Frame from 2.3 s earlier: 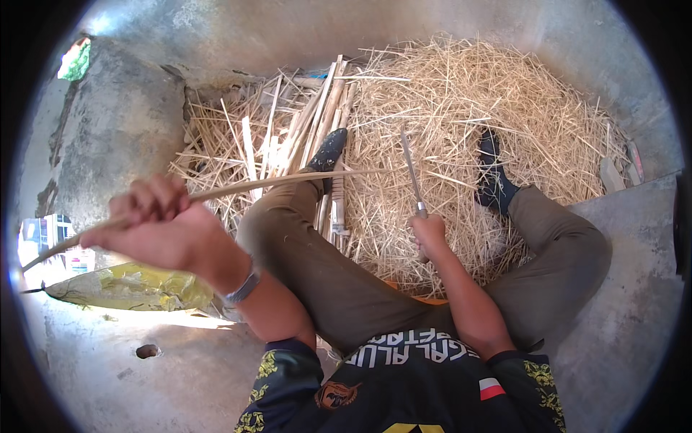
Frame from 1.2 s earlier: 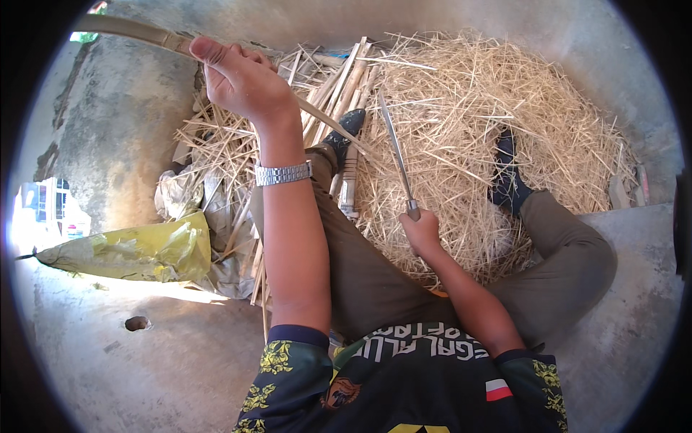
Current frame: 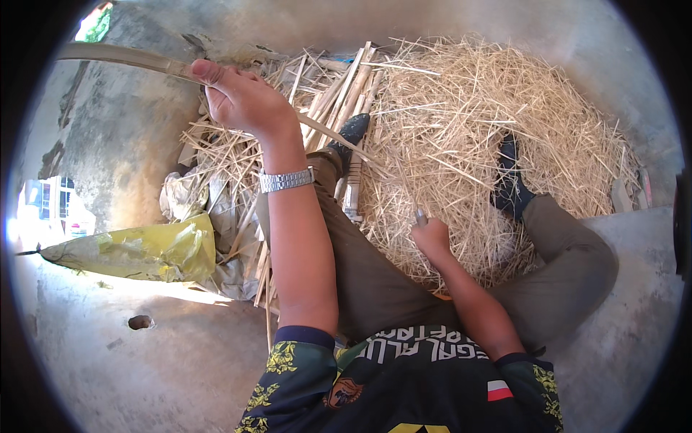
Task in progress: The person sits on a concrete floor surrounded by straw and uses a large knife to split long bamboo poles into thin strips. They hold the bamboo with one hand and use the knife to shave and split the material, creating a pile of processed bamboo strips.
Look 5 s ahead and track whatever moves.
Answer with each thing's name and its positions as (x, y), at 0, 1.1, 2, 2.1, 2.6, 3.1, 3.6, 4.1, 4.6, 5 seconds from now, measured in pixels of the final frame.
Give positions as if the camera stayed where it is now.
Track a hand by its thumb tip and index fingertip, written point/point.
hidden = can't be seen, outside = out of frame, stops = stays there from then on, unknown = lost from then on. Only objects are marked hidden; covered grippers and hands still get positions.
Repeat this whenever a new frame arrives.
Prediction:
long thin bamboo strip: (307, 120) (322, 144) (322, 132) (320, 133) (315, 136) (310, 139) (310, 142) (301, 141) (285, 117) (324, 117)
large machete-style knife: (410, 182) (395, 195) (417, 147) (398, 192) (395, 194) (399, 195) (397, 191) (394, 193) (399, 176) (424, 148)
left hand: (194, 67)/(233, 89) (197, 83)/(229, 75) (213, 67)/(253, 80) (211, 69)/(252, 82) (198, 85)/(240, 102) (197, 91)/(241, 98) (194, 97)/(236, 90) (179, 105)/(220, 96) (146, 93)/(197, 84) (230, 54)/(269, 74)
right hand: (417, 225)/(422, 233) (409, 236)/(415, 242) (416, 210)/(420, 218) (413, 233)/(417, 240) (413, 233)/(418, 239) (414, 232)/(420, 236) (413, 233)/(420, 234) (407, 238)/(413, 242) (416, 224)/(423, 230) (424, 209)/(430, 217)

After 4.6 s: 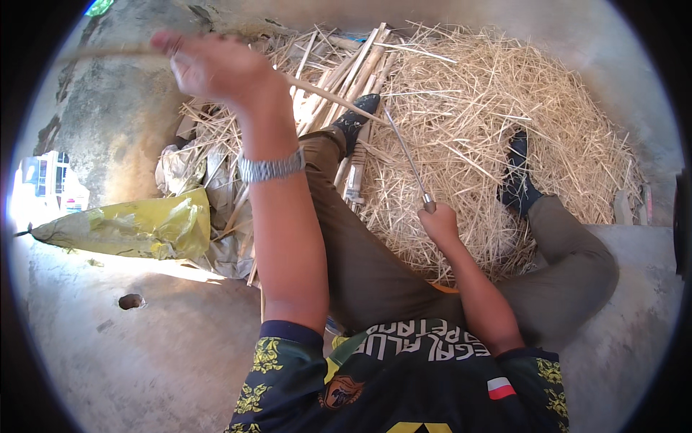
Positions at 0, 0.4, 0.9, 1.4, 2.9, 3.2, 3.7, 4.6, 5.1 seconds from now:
long thin bamboo strip: (303, 86) (347, 89) (381, 107) (361, 101) (279, 93) (260, 125) (240, 161) (344, 57) (396, 77)
large machete-style knife: (409, 160) (437, 134) (427, 168) (436, 158) (427, 144) (436, 149) (455, 157) (432, 156) (426, 156)
left hand: (149, 51)/(207, 44) (249, 12)/(290, 38) outside/(346, 9) outside/(307, 8) (137, 99)/(183, 82) (90, 166)/(126, 148) (59, 267)/(82, 261) (220, 2)/(282, 6) outside
right hand: (422, 211)/(428, 218) (432, 196)/(437, 205) (429, 213)/(433, 219) (430, 197)/(432, 207) (434, 199)/(439, 201) (443, 202)/(447, 204) (449, 191)/(449, 199) (432, 204)/(434, 211) (432, 204)/(435, 212)

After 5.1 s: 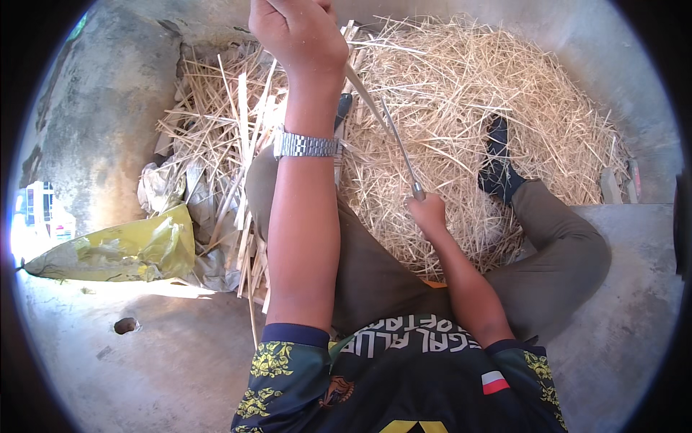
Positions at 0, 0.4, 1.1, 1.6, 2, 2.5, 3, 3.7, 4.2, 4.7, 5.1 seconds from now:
long thin bamboo strip: (353, 77) (346, 79) (341, 78) (341, 80) (333, 79) (337, 89) (323, 100) (317, 80) (319, 85) (328, 89) (332, 94)
large machete-style knife: (402, 152) (407, 167) (417, 133) (404, 150) (403, 119) (387, 150) (388, 152) (394, 160) (403, 164) (417, 136) (426, 129)
left hand: outside outside outside/(274, 15) outside/(273, 22) (220, 5)/(274, 21) (227, 9)/(279, 31) (198, 46)/(258, 50) (196, 36)/(271, 44) (207, 32)/(277, 49) (214, 25)/(272, 45) (218, 29)/(267, 49)
right hand: (412, 200)/(416, 207) (416, 211)/(422, 215) (410, 194)/(412, 200) (406, 203)/(409, 211) (397, 191)/(402, 201) (395, 205)/(401, 215) (400, 204)/(405, 212) (407, 217)/(413, 224) (409, 224)/(417, 232) (410, 209)/(416, 220) (411, 206)/(415, 216)

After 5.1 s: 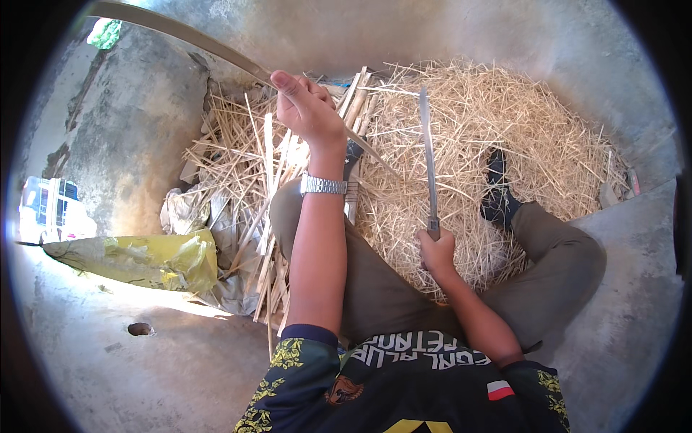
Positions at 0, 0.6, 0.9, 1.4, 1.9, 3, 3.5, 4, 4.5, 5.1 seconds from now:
long thin bamboo strip: (351, 134) (355, 136) (361, 138) (367, 129) (366, 137) (358, 130) (356, 129) (361, 130) (362, 132) (366, 133)
large machete-style knife: (429, 165) (397, 192) (399, 190) (408, 185) (407, 192) (420, 146) (414, 188) (410, 192) (406, 192) (417, 206)
left hand: (270, 78)/(302, 96) (271, 77)/(305, 99) (280, 71)/(310, 98) (296, 65)/(331, 93) (301, 61)/(334, 94) (282, 58)/(323, 89) (276, 66)/(316, 96) (280, 65)/(319, 95) (289, 61)/(324, 93) (294, 56)/(330, 88)
right hand: (418, 234)/(423, 242) (408, 246)/(416, 255) (415, 240)/(419, 250) (423, 238)/(428, 245) (418, 239)/(423, 247) (414, 213)/(420, 227) (420, 232)/(424, 239) (416, 239)/(420, 247) (418, 236)/(422, 243) (423, 238)/(428, 243)

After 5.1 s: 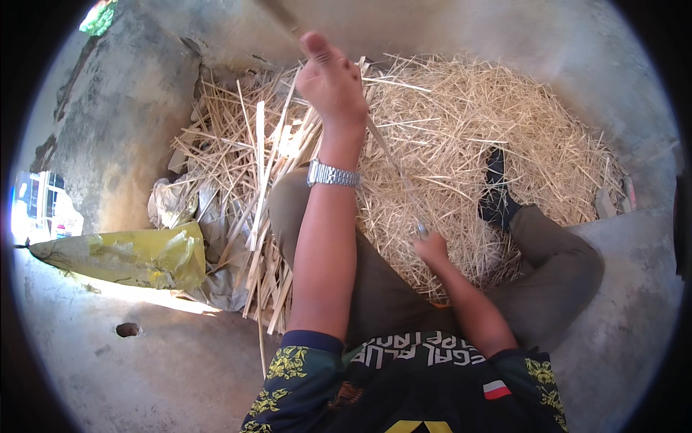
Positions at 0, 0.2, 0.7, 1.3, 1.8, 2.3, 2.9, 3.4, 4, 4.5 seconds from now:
long thin bamboo strip: (373, 130) (368, 125) (367, 127) (332, 121) (331, 118) (337, 116) (336, 112) (341, 112) (340, 110) (332, 115)
large machete-style knife: (413, 202) (413, 183) (409, 207) (408, 199) (405, 192) (409, 188) (392, 157) (402, 178) (401, 158) (406, 181)
left hand: (297, 39)/(333, 77) (290, 40)/(328, 78) (288, 42)/(327, 81) (235, 78)/(279, 104) (225, 75)/(278, 96) (234, 69)/(283, 91) (240, 61)/(287, 90) (237, 62)/(291, 89) (237, 59)/(293, 86) (232, 68)/(279, 93)
right hand: (418, 236)/(423, 241) (420, 232)/(425, 239) (416, 244)/(420, 249) (416, 235)/(420, 242) (414, 233)/(417, 242) (416, 230)/(419, 235) (407, 219)/(411, 225) (423, 222)/(427, 228) (419, 214)/(424, 221) (416, 217)/(421, 224)

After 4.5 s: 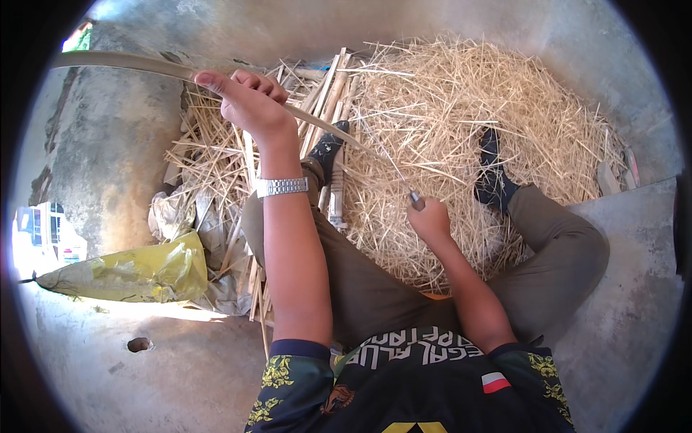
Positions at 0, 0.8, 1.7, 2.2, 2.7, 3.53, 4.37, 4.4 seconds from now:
long thin bamboo strip: (301, 115) (306, 120) (303, 108) (212, 190) (196, 193) (519, 111) (399, 75) (399, 75)
large machete-style knife: (397, 170) (395, 176) (405, 184) (403, 180) (436, 118) (546, 111) (557, 79) (525, 88)
left hand: (191, 85)/(245, 100) (197, 82)/(248, 103) (199, 71)/(253, 91) (39, 298)/(78, 295) unknown
right hand: (410, 207)/(416, 213) (412, 219)/(417, 225) (407, 222)/(412, 229) (409, 207)/(413, 214) (406, 179)/(414, 169) (493, 185)/(459, 191) (493, 177)/(501, 208) (489, 180)/(498, 211)

